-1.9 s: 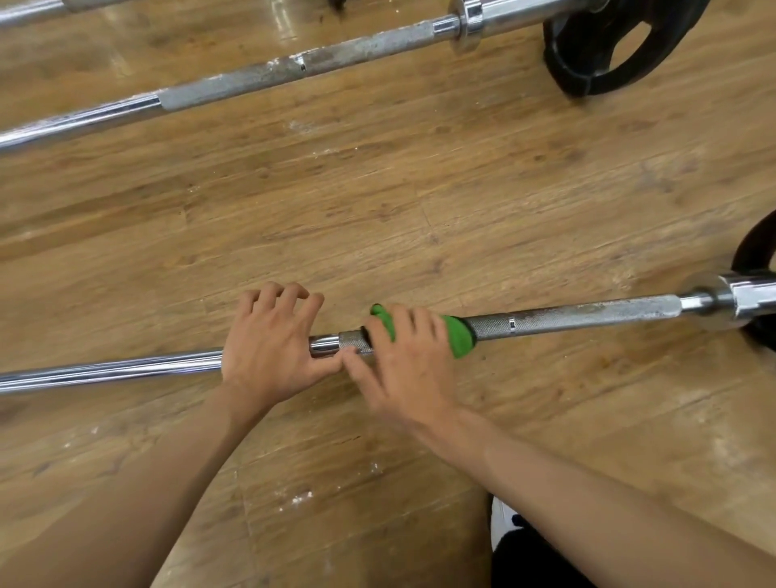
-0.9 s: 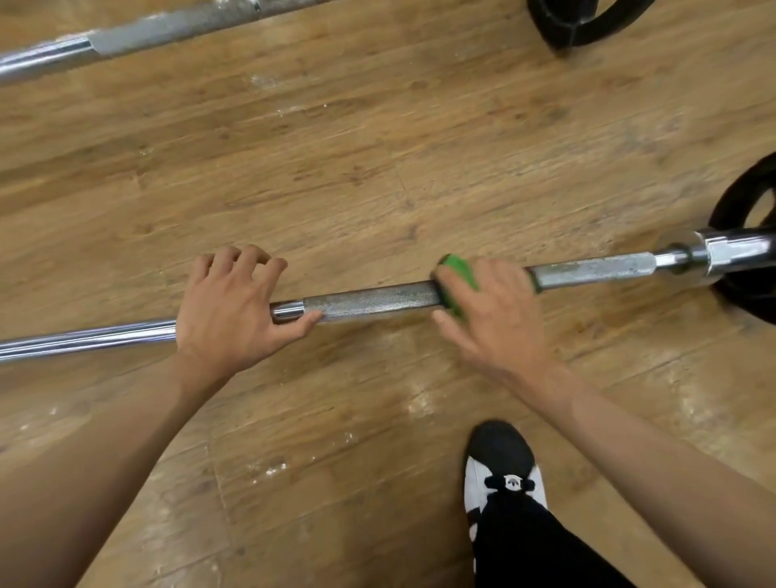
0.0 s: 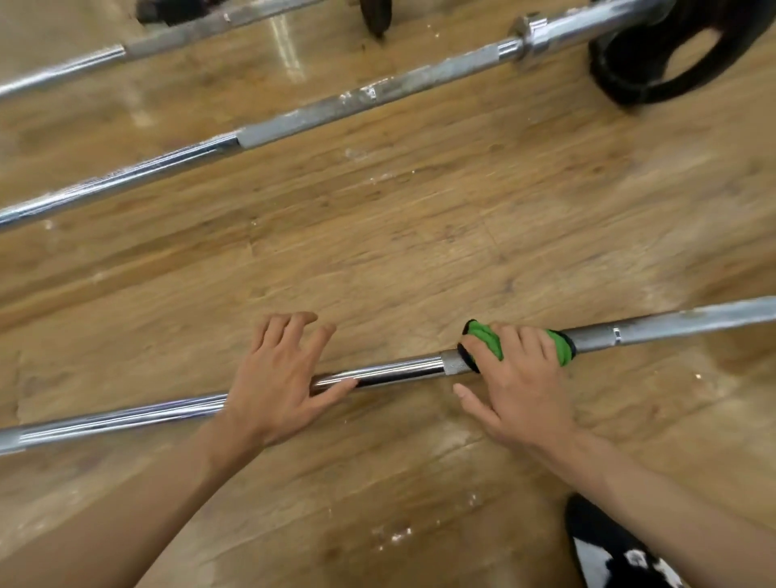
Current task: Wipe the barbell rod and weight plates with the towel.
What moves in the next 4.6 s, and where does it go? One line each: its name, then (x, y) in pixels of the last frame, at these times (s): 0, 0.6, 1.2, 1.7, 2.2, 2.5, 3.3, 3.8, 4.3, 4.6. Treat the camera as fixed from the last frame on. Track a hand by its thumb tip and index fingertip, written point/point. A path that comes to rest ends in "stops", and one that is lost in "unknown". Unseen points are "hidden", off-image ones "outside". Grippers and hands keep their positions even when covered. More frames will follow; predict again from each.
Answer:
green towel with black trim: (515, 346) (453, 333) (515, 312) (459, 326) (487, 315) (424, 328) (530, 315) (508, 308) (477, 293) (463, 293)
chrome barbell with black weight plates: (230, 401) (221, 372) (263, 357) (253, 368) (257, 365) (253, 364) (249, 368) (245, 359) (241, 342) (240, 339)
left hand: (354, 369)/(328, 332) (346, 354)/(316, 330) (347, 342)/(319, 317) (346, 347)/(314, 324) (346, 345)/(313, 325) (347, 344)/(312, 323) (344, 349)/(308, 330) (343, 337)/(306, 320) (336, 320)/(304, 304) (340, 316)/(304, 305)
right hand: (460, 372)/(477, 341) (381, 343)/(418, 337) (460, 310)/(487, 314) (417, 335)/(433, 309) (451, 306)/(468, 311) (374, 337)/(396, 324) (476, 304)/(501, 316) (467, 308)/(495, 297) (442, 298)/(463, 280) (407, 293)/(434, 293)

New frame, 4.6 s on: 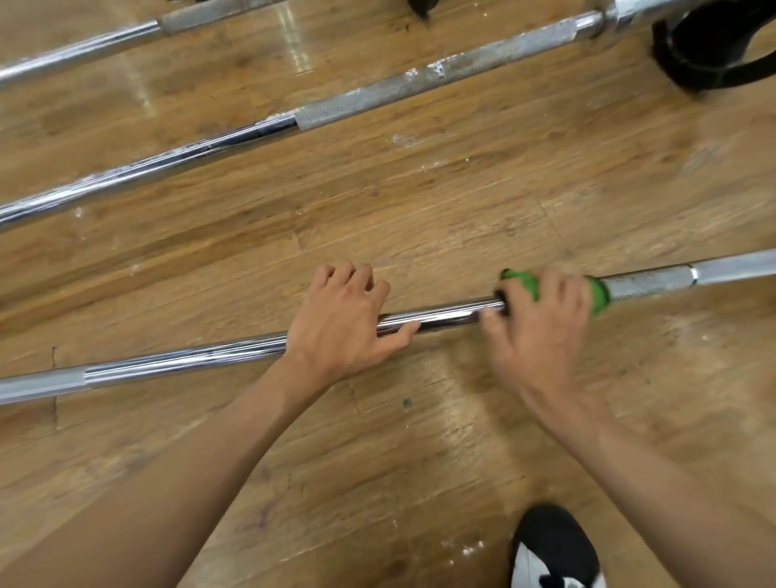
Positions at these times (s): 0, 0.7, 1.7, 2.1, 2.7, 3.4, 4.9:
green towel with black trim: (552, 292) (574, 300) (512, 367) (649, 337) (623, 328) (528, 317) (607, 300)
chrome barbell with black weight plates: (303, 341) (306, 353) (310, 413) (303, 400) (297, 388) (303, 361) (293, 359)
left hand: (412, 316)/(365, 303) (412, 330)/(367, 325) (420, 390)/(373, 374) (419, 377)/(372, 360) (412, 367)/(362, 343) (387, 351)/(341, 326) (381, 334)/(333, 327)
right hand: (491, 292)/(511, 292) (494, 308)/(518, 301) (459, 391)/(466, 346) (596, 332)/(612, 297) (590, 332)/(612, 275) (495, 326)/(493, 294) (565, 316)/(572, 277)

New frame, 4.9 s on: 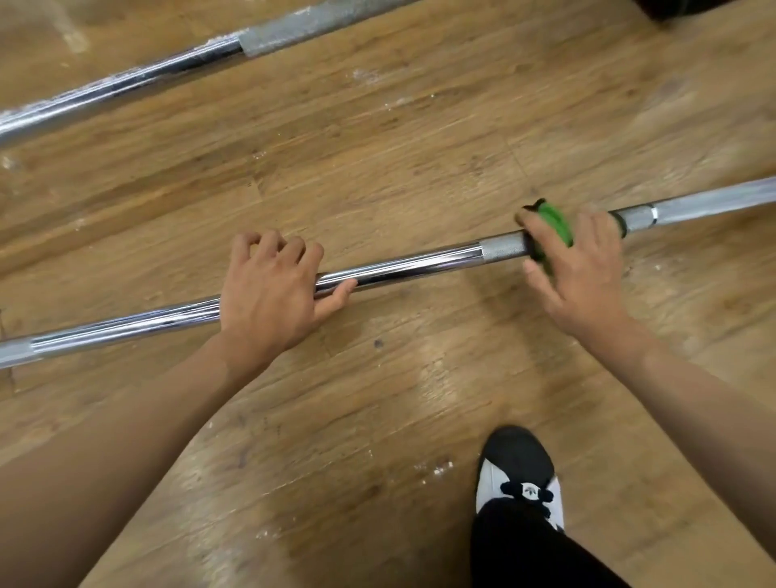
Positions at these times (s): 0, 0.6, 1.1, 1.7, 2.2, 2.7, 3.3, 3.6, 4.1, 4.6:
green towel with black trim: (566, 228) (442, 267) (347, 296) (450, 265) (383, 281) (300, 344) (376, 403) (380, 449) (320, 483) (449, 397)
chrome barbell with black weight plates: (257, 302) (265, 313) (271, 315) (263, 307) (271, 314) (280, 350) (292, 422) (299, 468) (306, 491) (284, 431)
left hand: (346, 274)/(298, 270) (337, 291)/(319, 256) (205, 298)/(197, 293) (219, 293)/(199, 292) (219, 302)/(199, 302) (221, 341)/(202, 337) (233, 431)/(218, 409) (231, 463)/(212, 444) (240, 491)/(213, 464) (226, 417)/(202, 404)
right hand: (526, 245)/(534, 209) (399, 273)/(398, 252) (273, 324)/(298, 287) (379, 270)/(407, 252) (326, 291)/(342, 268) (207, 368)/(256, 341) (291, 436)/(327, 384) (325, 491)/(327, 421) (239, 541)/(266, 463) (382, 402)/(406, 368)

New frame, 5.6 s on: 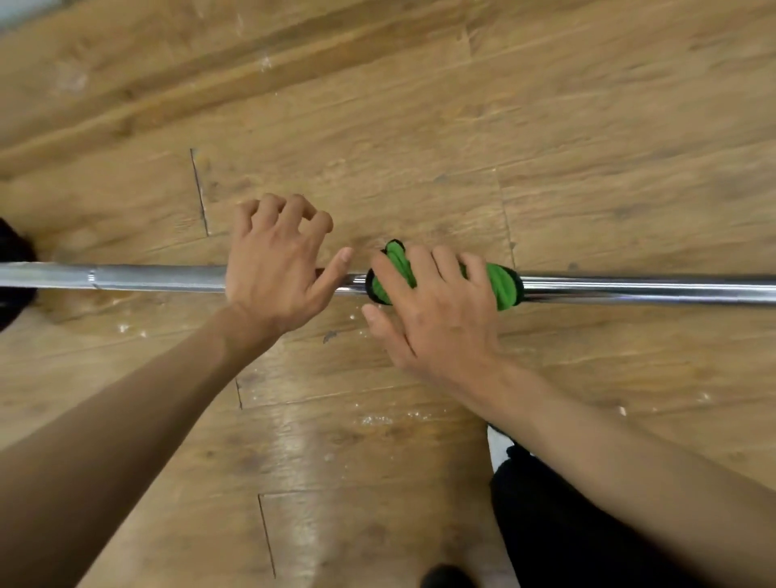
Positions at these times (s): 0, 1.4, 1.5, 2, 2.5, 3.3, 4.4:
green towel with black trim: (444, 280) (320, 298) (320, 297) (349, 307) (522, 311) (563, 325) (316, 282)
chrome barbell with black weight plates: (588, 290) (514, 323) (510, 319) (486, 329) (491, 319) (484, 323) (482, 293)
left hand: (349, 239)/(317, 232) (228, 271)/(218, 248) (228, 268)/(216, 246) (231, 270)/(219, 254) (230, 268)/(217, 252) (229, 271)/(214, 265) (230, 245)/(215, 241)
right hand: (370, 291)/(390, 252) (232, 327)/(276, 264) (255, 327)/(285, 262) (264, 323)/(313, 276) (458, 319)/(503, 268) (488, 320)/(533, 279) (224, 307)/(286, 271)

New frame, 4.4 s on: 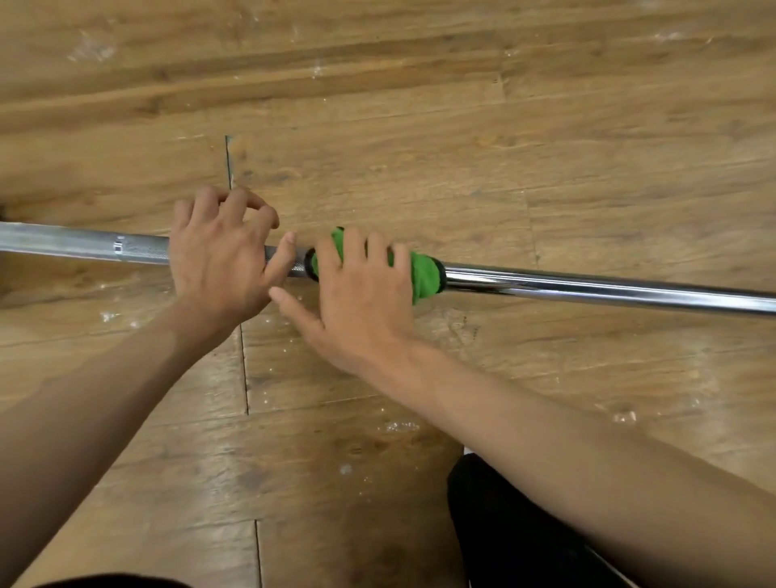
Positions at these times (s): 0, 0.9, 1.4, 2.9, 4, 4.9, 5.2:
green towel with black trim: (376, 267) (361, 275) (510, 308) (314, 274) (169, 274) (172, 323) (170, 314)
chrome barbell with black weight plates: (540, 285) (531, 294) (539, 314) (413, 280) (378, 293) (344, 347) (348, 348)
left hand: (286, 223)/(258, 222) (287, 236)/(259, 229) (288, 255)/(265, 250) (85, 257)/(97, 207) (84, 262)/(83, 223) (85, 322)/(72, 275) (89, 312)/(67, 269)
right hand: (284, 282)/(338, 257) (289, 296)/(325, 254) (425, 314)/(470, 276) (269, 317)/(267, 238) (58, 295)/(139, 244) (78, 320)/(144, 306) (89, 308)/(145, 299)

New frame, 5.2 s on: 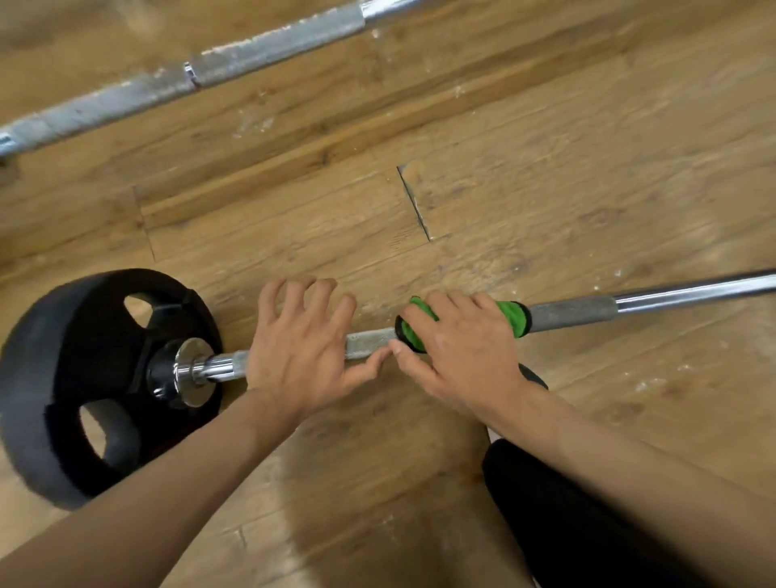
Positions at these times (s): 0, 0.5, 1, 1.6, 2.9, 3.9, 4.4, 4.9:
green towel with black trim: (463, 323) (594, 282) (527, 298) (462, 305) (443, 313) (630, 292) (495, 273) (423, 251)
chrome barbell with black weight plates: (754, 284) outside outside outside (727, 295) outside (737, 261) (738, 217)
left hand: (384, 341)/(332, 312) (381, 321)/(327, 295) (381, 323)/(325, 293) (379, 318)/(324, 288) (358, 340)/(323, 295) (363, 355)/(326, 300) (342, 300)/(316, 268) (338, 257)/(319, 237)
right hand: (395, 335)/(418, 318) (558, 285)/(572, 278) (485, 304)/(496, 276) (402, 334)/(415, 288) (402, 329)/(409, 288) (585, 287)/(596, 273) (460, 291)/(469, 241) (356, 274)/(380, 223)

